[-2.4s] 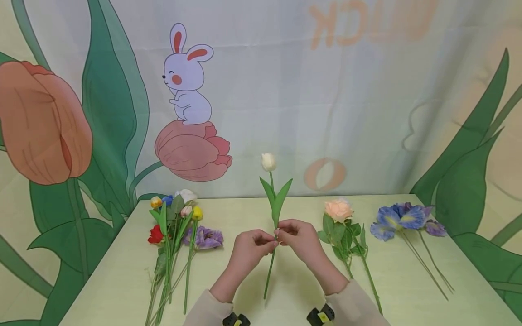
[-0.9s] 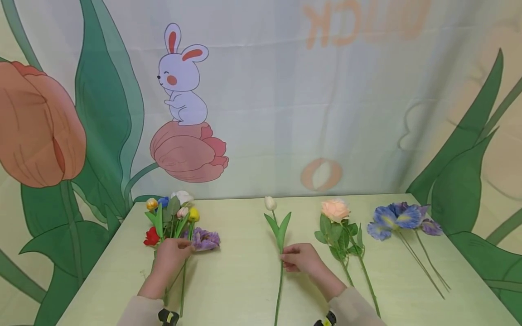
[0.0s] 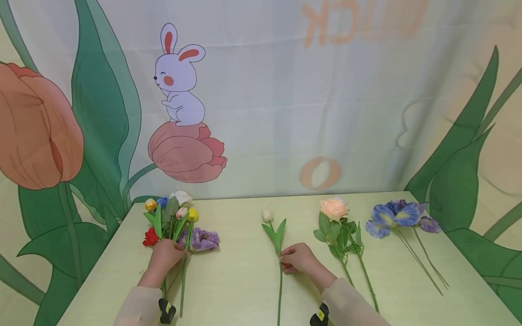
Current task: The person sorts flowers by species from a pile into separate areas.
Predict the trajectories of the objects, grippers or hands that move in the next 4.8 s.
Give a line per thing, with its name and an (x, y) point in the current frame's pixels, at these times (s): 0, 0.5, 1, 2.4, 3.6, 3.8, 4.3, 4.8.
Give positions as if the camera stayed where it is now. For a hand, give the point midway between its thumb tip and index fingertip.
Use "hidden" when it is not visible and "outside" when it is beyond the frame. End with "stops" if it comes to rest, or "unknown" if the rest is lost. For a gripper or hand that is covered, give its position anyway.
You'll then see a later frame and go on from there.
bright yellow tulip: (187, 253) (187, 252) (186, 247) (229, 230) (262, 234) (263, 233) (265, 232) (279, 243)
left hand: (192, 248) (192, 251) (191, 245) (232, 228) (261, 234) (262, 234) (262, 232) (236, 238)
right hand: (278, 252) (278, 252) (277, 253) (275, 236) (261, 240) (262, 240) (265, 239) (277, 244)

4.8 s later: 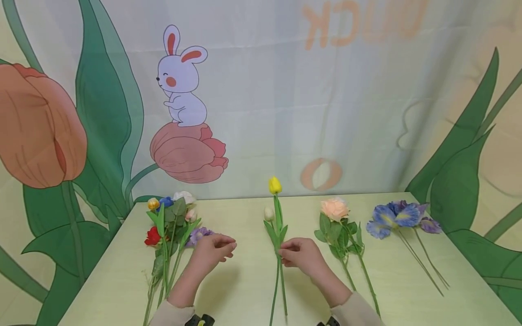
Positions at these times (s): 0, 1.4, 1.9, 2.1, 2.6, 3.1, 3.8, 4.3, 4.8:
bright yellow tulip: (280, 243) (285, 256) stops
purple iris: (197, 238) (197, 238) (197, 238) (202, 243) (200, 238) (199, 228) (218, 210) (240, 205) (260, 204)
left hand: (238, 237) (193, 250) (191, 257) (189, 257) (189, 252) (202, 237) (221, 214) (242, 207) (261, 206)
right hand: (278, 244) (284, 258) (284, 259) (284, 260) (284, 259) (289, 250) (292, 230) (285, 226) (269, 226)

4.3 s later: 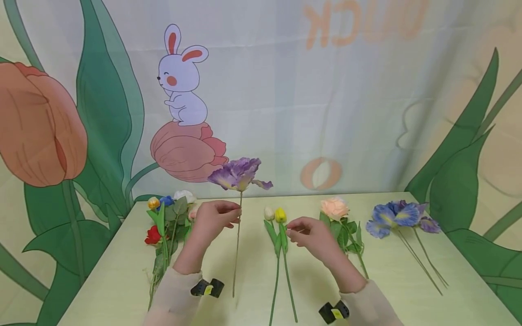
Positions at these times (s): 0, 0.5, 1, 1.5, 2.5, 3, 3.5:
purple iris: (241, 204) (261, 203) (266, 202) (273, 199) (361, 200) (414, 203) (429, 214)
left hand: (242, 206) (261, 205) (267, 202) (270, 205) (218, 223) (183, 231) (166, 238)
right hand: (285, 225) (269, 225) (267, 226) (275, 222) (355, 219) (403, 225) (420, 235)

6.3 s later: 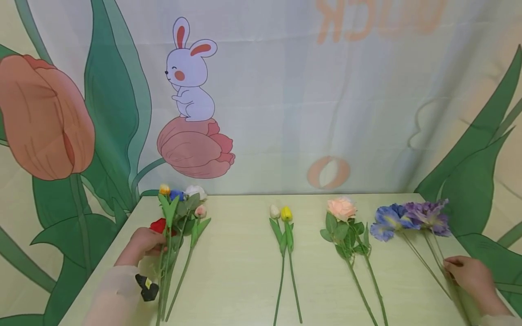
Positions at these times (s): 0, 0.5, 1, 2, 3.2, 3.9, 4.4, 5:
blue rose: (175, 197) (163, 188) (156, 177) (203, 165) (282, 190) (317, 192) (353, 212) (357, 235)
left hand: (172, 235) (165, 224) (163, 214) (211, 211) (279, 239) (253, 237) (203, 226) (188, 223)

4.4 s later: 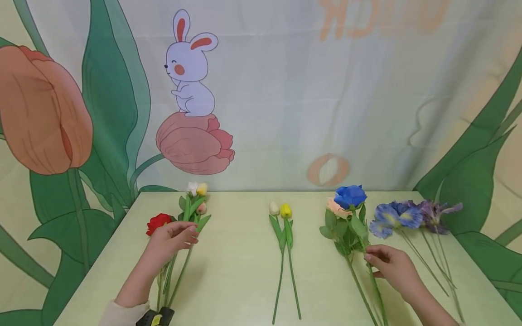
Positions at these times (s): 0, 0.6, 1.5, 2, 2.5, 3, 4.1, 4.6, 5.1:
blue rose: (353, 209) (356, 233) stops
pale yellow-orange tulip: (185, 223) (185, 223) (185, 223) (182, 227) (181, 225) (190, 216) (245, 226) (268, 229) (272, 232)
left hand: (203, 223) (188, 220) (182, 227) (184, 233) (184, 228) (194, 220) (245, 231) (266, 235) (270, 238)
right hand: (356, 244) (360, 272) (361, 273) (362, 273) (362, 272) (370, 251) (297, 232) (273, 228) (270, 228)

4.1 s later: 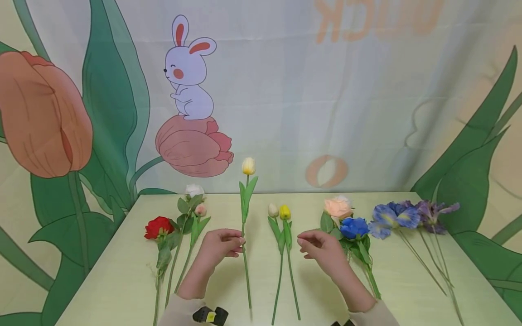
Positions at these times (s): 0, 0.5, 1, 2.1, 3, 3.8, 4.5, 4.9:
pale yellow-orange tulip: (244, 227) (266, 230) (271, 233) (270, 247) (263, 251) stops
red rose: (161, 259) (161, 259) (161, 259) (161, 259) (161, 259) (160, 261) (178, 241) (212, 237)
left hand: (244, 232) (264, 236) (269, 239) (176, 255) (169, 269) (165, 266) (183, 239) (216, 233)
right hand: (295, 233) (272, 229) (269, 229) (268, 244) (261, 250) (261, 251) (262, 245) (261, 241)

